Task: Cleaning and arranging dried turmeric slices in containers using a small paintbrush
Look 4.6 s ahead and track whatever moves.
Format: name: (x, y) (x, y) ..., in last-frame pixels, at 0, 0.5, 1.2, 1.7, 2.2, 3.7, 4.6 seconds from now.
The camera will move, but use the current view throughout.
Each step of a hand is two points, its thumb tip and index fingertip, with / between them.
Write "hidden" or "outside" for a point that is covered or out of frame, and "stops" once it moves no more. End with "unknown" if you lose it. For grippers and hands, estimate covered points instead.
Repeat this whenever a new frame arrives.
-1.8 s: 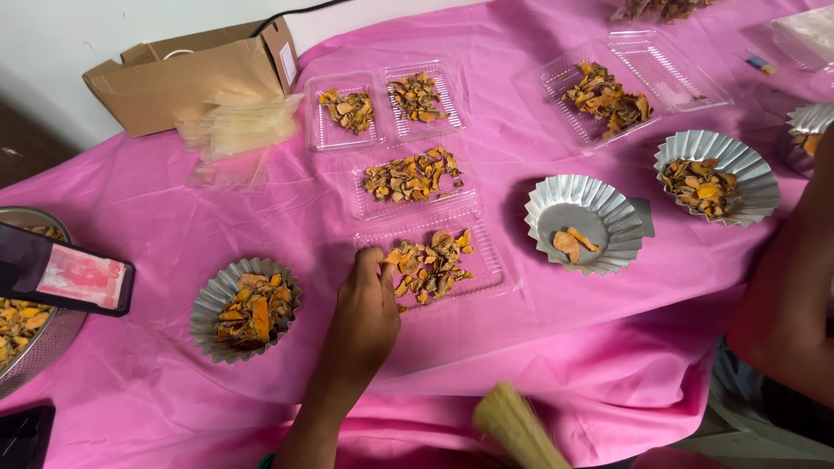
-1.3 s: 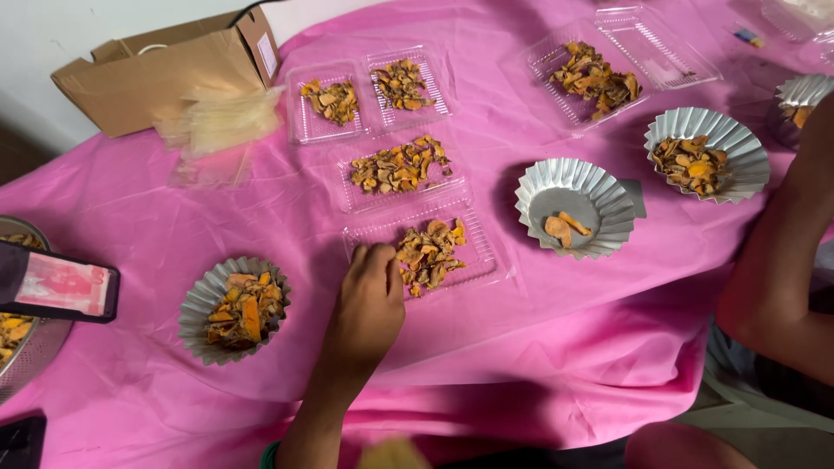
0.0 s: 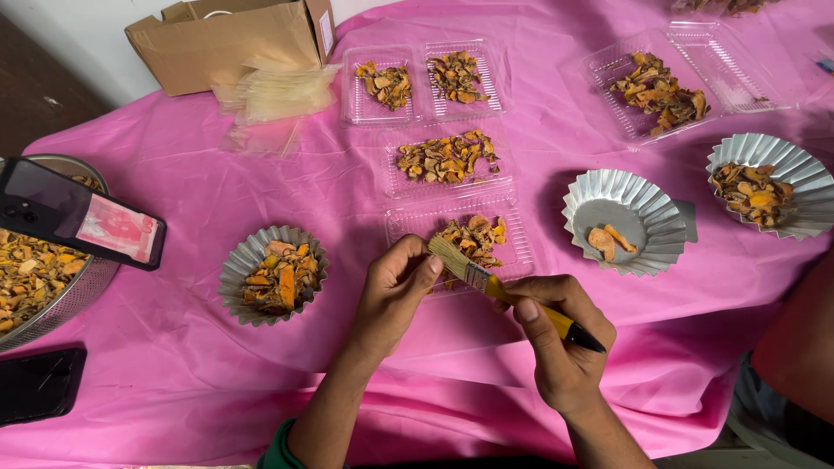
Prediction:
yellow-handled paintbrush: (513, 293) (511, 281) (524, 279) (503, 296) (516, 312) (488, 267) (483, 277)
oval dried turmeric slice: (436, 263) (433, 261) (440, 246) (433, 249) (437, 253) (455, 279) (448, 274)
left hand: (437, 259)/(430, 276) (432, 252)/(437, 265) (432, 255)/(432, 267) (431, 257)/(434, 267) (430, 259)/(434, 268) (441, 279)/(454, 273) (442, 290)/(439, 304)
right hand: (524, 302)/(515, 291) (528, 298)/(519, 291) (533, 298)/(525, 285) (519, 312)/(506, 299) (523, 317)/(513, 309) (465, 287)/(463, 283) (461, 309)/(461, 295)

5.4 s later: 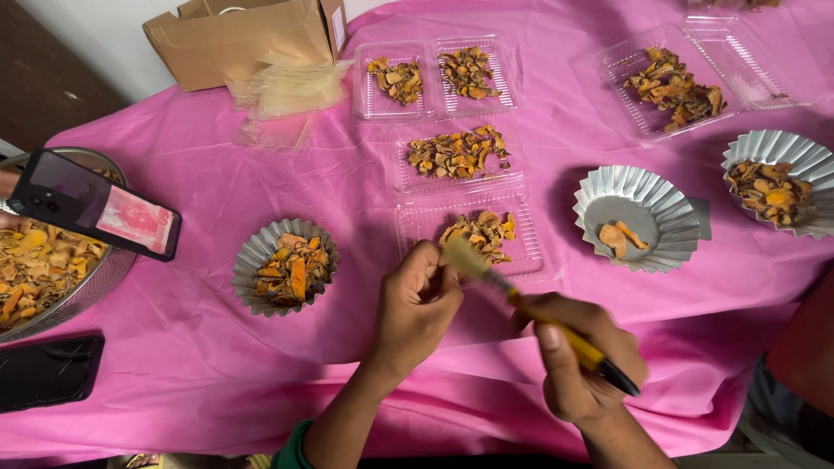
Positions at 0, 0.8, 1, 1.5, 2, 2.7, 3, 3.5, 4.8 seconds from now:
yellow-handled paintbrush: (534, 313) (527, 320) (538, 299) (515, 321) (527, 281) (695, 191) (694, 181) (507, 186) (509, 216)
oval dried turmeric slice: (446, 254) (447, 242) (449, 250) (437, 242) (422, 249) (638, 198) (626, 210) stops
left hand: (456, 281)/(452, 284) (447, 273)/(439, 283) (443, 280)/(436, 284) (435, 271)/(426, 281) (423, 269)/(418, 273) (441, 280)/(443, 271) (403, 269)/(408, 266) (411, 276)/(418, 272) (467, 245)/(474, 255)
right hand: (553, 331)/(542, 312) (533, 332)/(527, 320) (549, 329)/(541, 307) (527, 338)/(517, 329) (528, 305)/(514, 294) (643, 208)/(655, 209) (641, 205)/(649, 193) (496, 235)/(487, 222) (499, 226)/(495, 233)

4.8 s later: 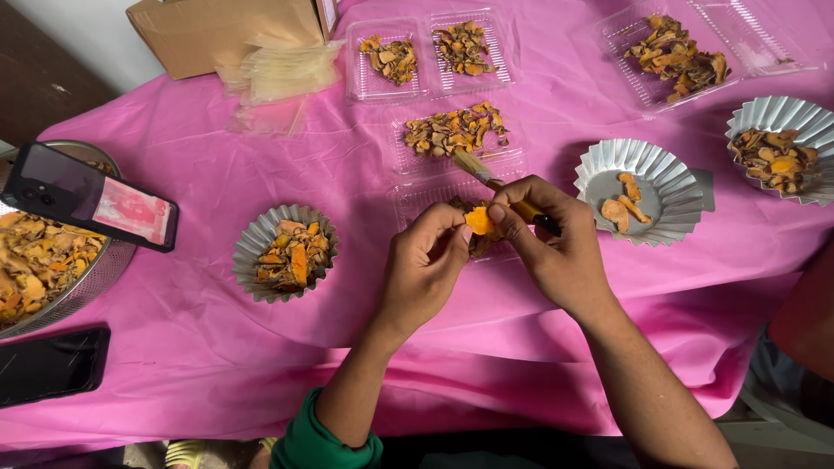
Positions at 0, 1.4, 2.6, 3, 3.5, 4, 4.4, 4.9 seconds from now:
yellow-handled paintbrush: (508, 197) (522, 279) (530, 290) (545, 286) (512, 227) (512, 229) (524, 224) (571, 246)
round bright orange turmeric slice: (478, 220) (452, 227) (458, 220) (456, 224) (475, 260) (478, 250) (464, 246) (454, 229)
left hand: (466, 227)/(473, 238) (443, 229)/(453, 232) (448, 236)/(452, 242) (447, 237)/(450, 241) (460, 264)/(470, 260) (456, 265)/(467, 269) (454, 256)/(459, 262) (443, 243)/(447, 250)
right hand: (499, 207)/(494, 215) (542, 315)/(530, 297) (554, 301)/(540, 287) (573, 293)/(554, 281) (481, 259)/(486, 251) (481, 260)/(483, 258) (514, 260)/(503, 263) (616, 285)/(576, 240)

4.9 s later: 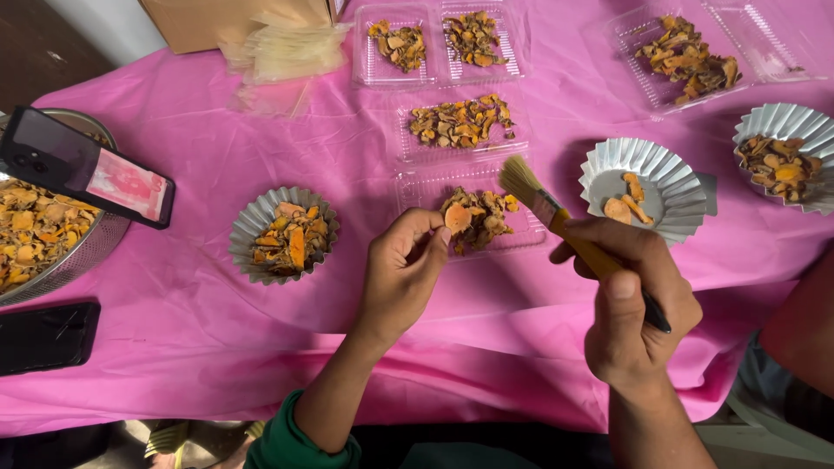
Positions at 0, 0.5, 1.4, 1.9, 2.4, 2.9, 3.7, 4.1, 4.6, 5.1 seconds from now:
yellow-handled paintbrush: (577, 238) (551, 256) (541, 287) (517, 311) (556, 299) (528, 315) (743, 165) (730, 178) (600, 222) (501, 207)
round bright orange turmeric slice: (457, 218) (457, 212) (448, 224) (446, 228) (446, 229) (428, 241) (567, 208) (641, 190) stops
long narrow turmeric slice: (419, 218) (419, 218) (419, 218) (419, 218) (419, 218) (419, 218) (419, 218) (428, 218) (439, 218) (470, 234)
left hand: (445, 231)/(449, 239) (446, 229)/(452, 234) (437, 234)/(440, 252) (431, 239)/(439, 254) (434, 241)/(440, 252) (418, 252)/(426, 259) (398, 237)/(420, 211) (396, 250)/(419, 236) (424, 222)/(424, 229) (453, 244)/(456, 257)
right hand: (623, 279)/(582, 234) (600, 291)/(561, 260) (599, 318)/(555, 295) (574, 343)/(532, 317) (605, 350)/(554, 309) (577, 355)/(537, 337) (698, 197)/(706, 200) (717, 199)/(711, 198) (586, 255)/(583, 239) (486, 227)/(479, 220)

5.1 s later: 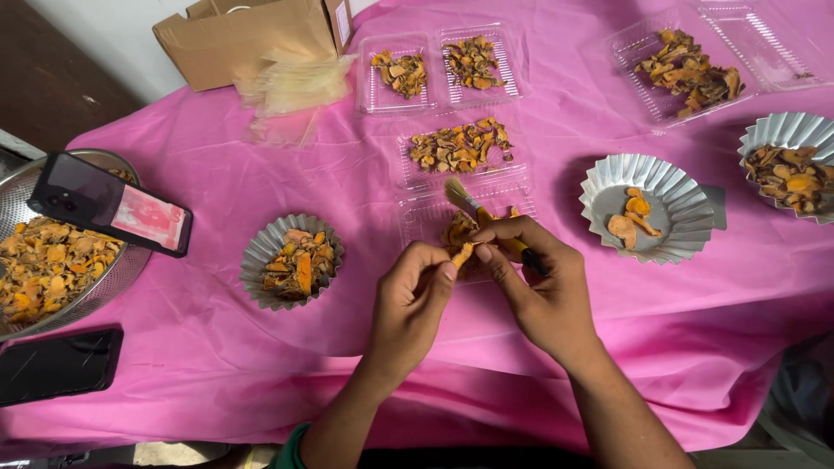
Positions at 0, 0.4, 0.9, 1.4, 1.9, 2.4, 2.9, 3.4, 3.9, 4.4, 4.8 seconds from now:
yellow-handled paintbrush: (493, 227) (489, 229) (548, 258) (560, 274) (565, 290) (553, 316) (543, 298) (544, 299) (511, 251) (534, 260) (511, 281)
long narrow turmeric slice: (463, 254) (475, 272) (456, 245) (456, 245) (459, 256) (459, 242) (464, 234) (457, 234) (478, 263) (494, 259) (481, 279)
left hand: (448, 264)/(452, 276) (469, 273)/(471, 285) (448, 253)/(443, 266) (450, 252)/(442, 267) (452, 258)/(443, 271) (456, 248)/(447, 269) (458, 252)/(453, 267) (455, 260)/(448, 270) (454, 276)/(459, 290) (454, 270)/(461, 261) (476, 283)/(480, 286)
right hand: (478, 247)/(472, 240) (481, 251)/(476, 255) (582, 276)/(556, 254) (588, 283)/(560, 266) (592, 303)/(568, 281) (585, 326)/(561, 311) (578, 316)/(558, 311) (573, 318)/(551, 303) (509, 272)/(505, 261) (520, 311)/(508, 280) (501, 326)/(490, 315)

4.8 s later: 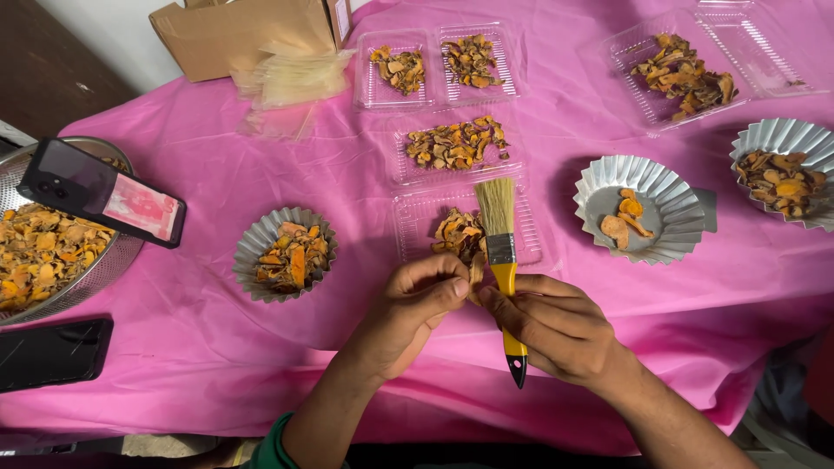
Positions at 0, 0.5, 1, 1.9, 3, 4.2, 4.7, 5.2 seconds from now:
yellow-handled paintbrush: (504, 278) (562, 282) (578, 280) (555, 301) (537, 297) (519, 241) (721, 178) (538, 205)
long narrow turmeric slice: (474, 275) (458, 260) (460, 249) (441, 228) (442, 235) (476, 283) (628, 223) (628, 223)
left hand: (470, 281)/(474, 283) (453, 280)/(441, 291) (456, 280)/(452, 283) (441, 250)/(443, 265) (443, 262)/(437, 280) (449, 290)/(441, 310) (399, 262)/(399, 243) (388, 279)/(391, 261)
right hand: (493, 321)/(483, 311) (556, 321)/(559, 301) (580, 283)/(564, 266) (557, 315)/(545, 299) (549, 305)/(535, 301) (484, 288)/(476, 274) (653, 214)/(647, 194) (505, 264)/(481, 244)

